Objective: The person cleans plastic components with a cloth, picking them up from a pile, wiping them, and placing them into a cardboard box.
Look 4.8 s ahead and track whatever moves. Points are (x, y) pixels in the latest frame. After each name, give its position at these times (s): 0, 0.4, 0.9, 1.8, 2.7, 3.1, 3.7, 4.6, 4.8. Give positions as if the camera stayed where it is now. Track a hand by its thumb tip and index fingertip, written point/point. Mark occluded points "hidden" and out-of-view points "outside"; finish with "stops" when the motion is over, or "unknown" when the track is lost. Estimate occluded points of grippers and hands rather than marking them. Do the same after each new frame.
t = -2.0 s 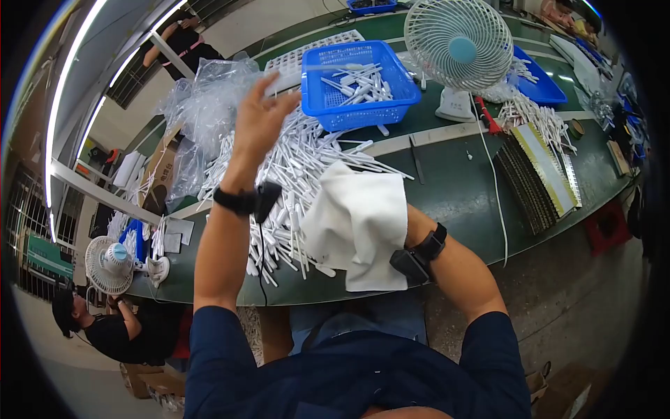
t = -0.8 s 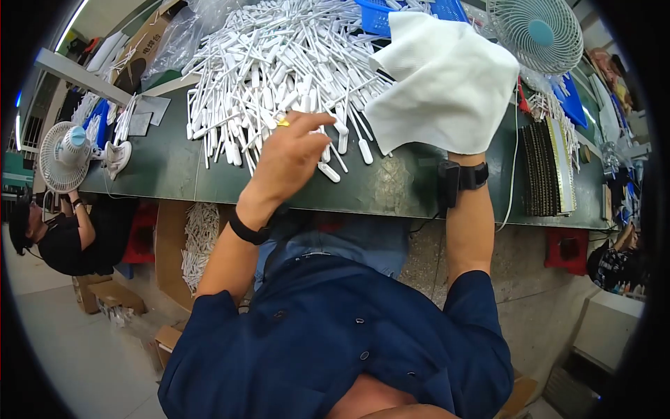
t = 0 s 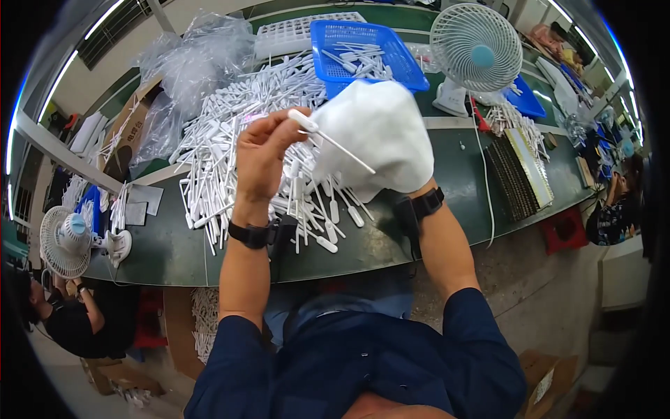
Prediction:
white cloth: (377, 138) (356, 154) (352, 162) (373, 155) (366, 163) (358, 177) (360, 172) (383, 136) (385, 144)
white plastic stick component: (327, 137) (321, 117) (323, 120) (348, 158) (334, 125) (304, 144) (303, 141) (366, 66) (366, 80)
left hand: (288, 121)/(291, 111) (292, 132)/(291, 127) (325, 160)/(321, 164) (344, 178)/(346, 179) (331, 154)/(323, 166) (295, 126)/(310, 126) (294, 125)/(309, 127) (290, 126)/(286, 123) (270, 120)/(272, 115)
right hand: (336, 143)/(331, 121) (339, 159)/(331, 129) (331, 166)/(330, 154) (353, 154)/(346, 134) (341, 161)/(334, 135) (336, 184)/(320, 158) (335, 165)/(320, 148) (370, 129)/(365, 115) (367, 98)/(357, 108)

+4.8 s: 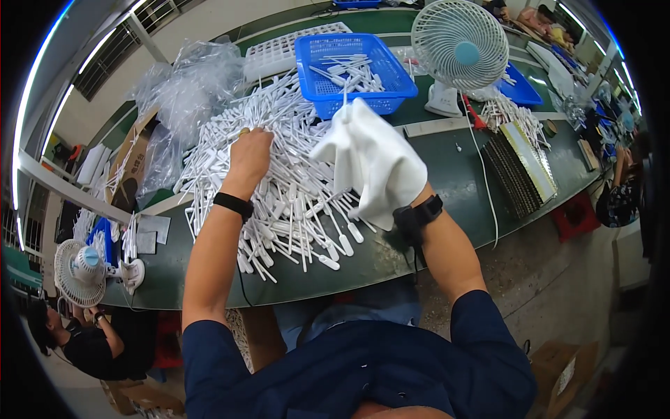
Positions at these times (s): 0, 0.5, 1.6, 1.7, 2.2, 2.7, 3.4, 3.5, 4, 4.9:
white cloth: (372, 160) (368, 118) (428, 140) (430, 137) (423, 137) (397, 151) (381, 165) (378, 171) (388, 161) (390, 161)
white plastic stick component: hidden hidden (359, 135) (360, 133) (329, 61) (348, 109) (342, 119) (339, 119) (351, 139) (373, 156)
left hand: (265, 143)/(266, 138) (265, 136)/(273, 135) (346, 145)/(344, 145) (347, 134)/(345, 134) (325, 47)/(318, 47) (333, 61)/(330, 54) (334, 85)/(338, 87) (341, 94)/(345, 95) (348, 133)/(347, 133) (369, 173)/(363, 176)
right hand: (347, 117)/(340, 127) (365, 65)/(347, 78) (435, 90)/(415, 99) (442, 88)/(421, 98) (422, 99)/(414, 104) (370, 146)/(369, 130) (380, 140)/(363, 127) (380, 145)/(362, 134) (380, 130)/(367, 130) (396, 120)/(375, 126)

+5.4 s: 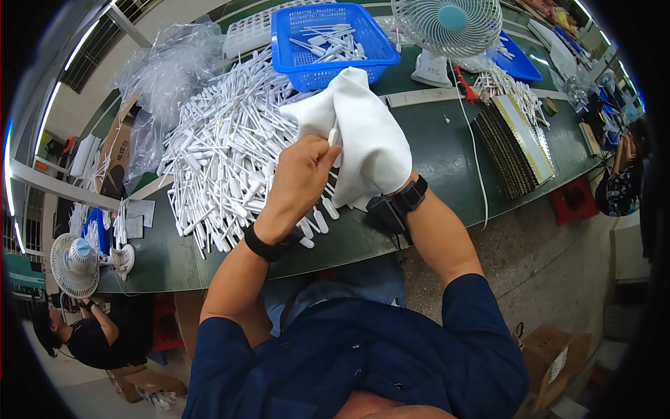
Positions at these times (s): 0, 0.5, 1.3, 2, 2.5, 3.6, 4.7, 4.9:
white cloth: (364, 136) (348, 143) (339, 157) (342, 164) (373, 131) (372, 126) (344, 158) (346, 158)
white plastic stick component: (334, 134) (315, 118) (299, 90) (280, 55) hidden hidden hidden hidden
white plastic stick component: hidden hidden hidden hidden hidden (305, 125) (275, 132) (277, 132)
left hand: (336, 153)/(328, 157) (316, 139)/(319, 149) (262, 95)/(269, 111) (251, 27)/(257, 24) (283, 122)/(287, 115) (278, 138)/(267, 143) (239, 131)/(249, 125) (235, 132)/(244, 126)
right hand: (352, 114)/(345, 104) (327, 126)/(313, 144) (315, 147)/(309, 141) (335, 145)/(310, 142) (334, 119)/(334, 113) (362, 107)/(349, 98) (324, 151)/(311, 132) (333, 147)/(322, 129)

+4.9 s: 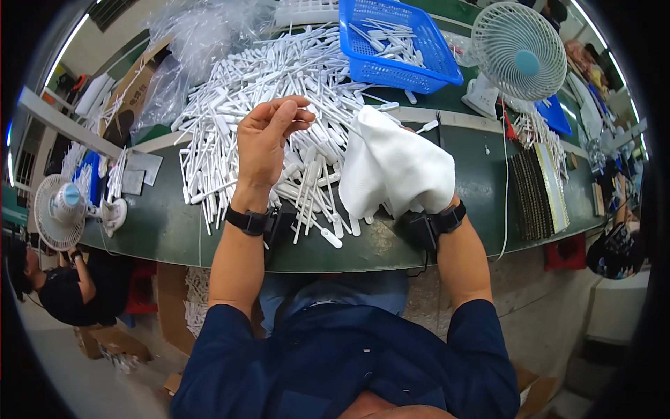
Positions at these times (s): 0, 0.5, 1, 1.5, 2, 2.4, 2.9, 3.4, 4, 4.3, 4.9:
white cloth: (396, 164) (393, 166) (396, 167) (391, 163) (400, 162) (386, 166) (382, 167) (373, 176) (379, 177) (385, 179) (384, 181)
white plastic stick component: (333, 117) (332, 121) (340, 127) (133, 107) hidden hidden hidden hidden hidden hidden hidden
white plastic stick component: (185, 180) (185, 180) (185, 180) (185, 180) (185, 180) (183, 186) (243, 152) (334, 142) (331, 145) (339, 149) (313, 137)
left hand: (288, 104)/(299, 100) (294, 107)/(303, 101) (294, 114)/(303, 109) (111, 121)/(114, 119) (172, 147)/(168, 147) (188, 178)/(183, 168) (247, 139)/(250, 143) (332, 131)/(333, 135) (324, 133)/(328, 127) (336, 146)/(341, 144) (283, 116)/(290, 115)
right hand: (386, 150)/(378, 128) (389, 152)/(378, 133) (401, 152)/(390, 134) (389, 135)/(366, 127) (399, 141)/(389, 127) (384, 138)/(364, 134) (388, 150)/(366, 137) (372, 157)/(349, 144) (374, 156)/(350, 148) (372, 165)/(353, 150) (381, 167)/(365, 147)

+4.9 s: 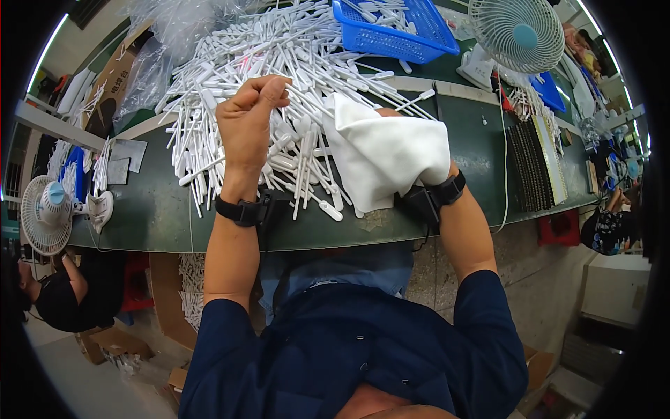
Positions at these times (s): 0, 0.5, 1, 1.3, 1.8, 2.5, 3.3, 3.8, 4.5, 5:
white cloth: (385, 150) (388, 147) (397, 142) (409, 94) (400, 123) (386, 142) (402, 127) (390, 146) (385, 154) (388, 152)
white plastic stick component: (312, 102) (320, 101) (325, 93) hidden hidden hidden hidden hidden hidden hidden
white plastic stick component: hidden hidden hidden hidden (312, 135) (331, 121) (373, 132) (327, 132) (321, 103) (325, 103)
left hand: (278, 83)/(285, 81) (280, 83)/(287, 82) (278, 78)/(287, 80) (301, 104)/(299, 110) (316, 143)/(305, 129) (333, 123)/(331, 126) (371, 159)/(354, 163) (323, 106)/(330, 117) (300, 90)/(312, 89) (304, 92)/(316, 91)
right hand: (382, 135)/(363, 115) (385, 134)/(368, 111) (394, 115)/(377, 102) (411, 52)/(387, 43) (406, 99)/(392, 77) (364, 141)/(354, 106) (402, 102)/(386, 95) (379, 125)/(360, 116) (375, 136)/(351, 120) (377, 134)/(354, 121)

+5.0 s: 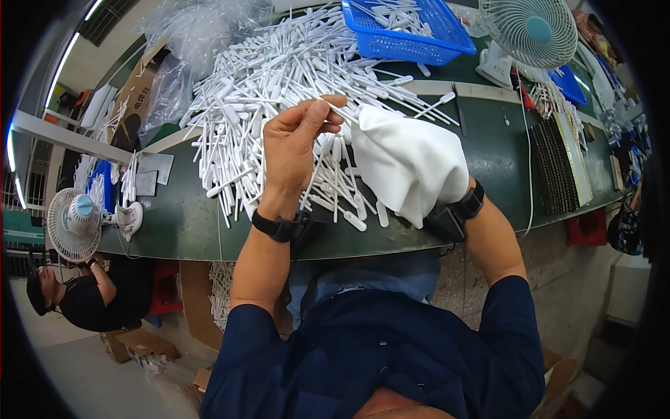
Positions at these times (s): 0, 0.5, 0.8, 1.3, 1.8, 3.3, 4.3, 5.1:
white cloth: (408, 160) (415, 159) (415, 156) (409, 163) (420, 139) (418, 157) (413, 163) (420, 164)
white plastic stick component: (343, 114) (322, 102) (368, 66) outside hidden hidden hidden hidden
white plastic stick component: hidden hidden hidden hidden hidden (356, 89) (363, 103) (360, 102)
left hand: (322, 104)/(333, 103) (272, 94)/(287, 90) (333, 40)/(346, 48) outside (325, 69)/(310, 76) (325, 68)/(331, 73) (345, 86)/(356, 84) (342, 95)/(341, 90)
right hand: (397, 143)/(374, 130) (398, 138)/(378, 121) (417, 129)/(383, 117) (404, 138)/(375, 123) (409, 112)/(408, 82) (415, 140)/(388, 122) (402, 131)/(372, 118) (412, 150)/(382, 123)

